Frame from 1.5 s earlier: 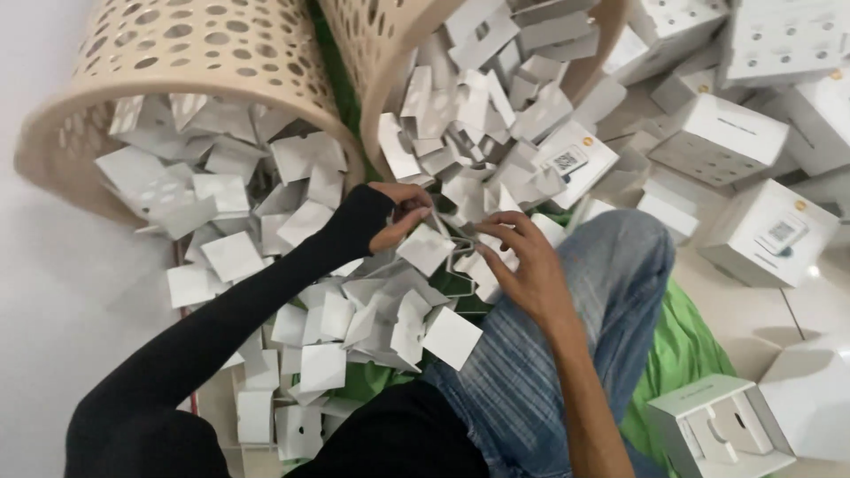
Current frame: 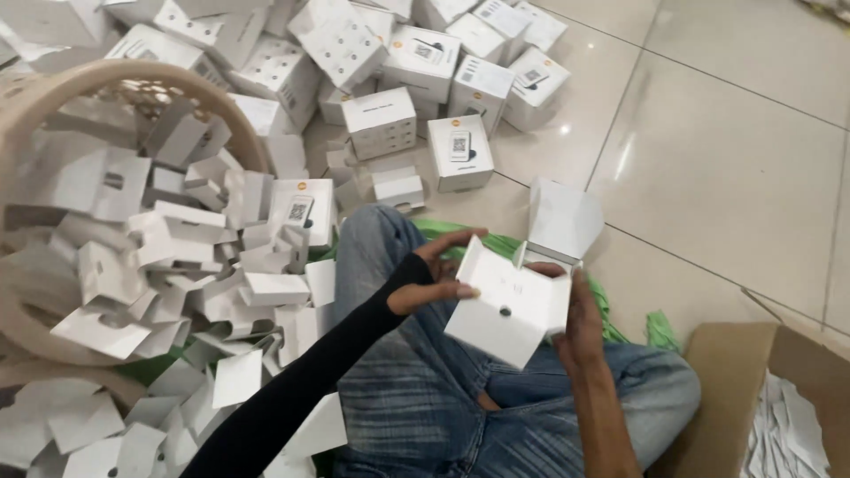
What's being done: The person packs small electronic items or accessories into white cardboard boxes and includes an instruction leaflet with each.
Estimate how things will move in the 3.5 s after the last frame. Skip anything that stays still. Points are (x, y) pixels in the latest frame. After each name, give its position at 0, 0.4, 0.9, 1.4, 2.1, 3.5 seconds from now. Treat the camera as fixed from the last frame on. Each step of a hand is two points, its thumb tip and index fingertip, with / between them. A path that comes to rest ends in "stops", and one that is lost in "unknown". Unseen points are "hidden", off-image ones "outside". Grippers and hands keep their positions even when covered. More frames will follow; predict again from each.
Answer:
white product box with hinged lid: (551, 259) (551, 259) (551, 259) (542, 279) (564, 281) (556, 276)
white folded cardboard insert: (510, 303) (572, 246) (554, 268) (544, 272) (548, 292) hidden
left hand: (471, 295)/(481, 230) (542, 242)/(547, 196) (530, 278)/(536, 232) (536, 264)/(518, 223) (534, 271)/(545, 229) (530, 237)/(523, 238)
right hand: (562, 274)/(527, 270) (603, 278)/(617, 227) (578, 297)/(587, 252) (566, 268)/(588, 240) (578, 283)/(595, 257) (610, 263)/(597, 260)

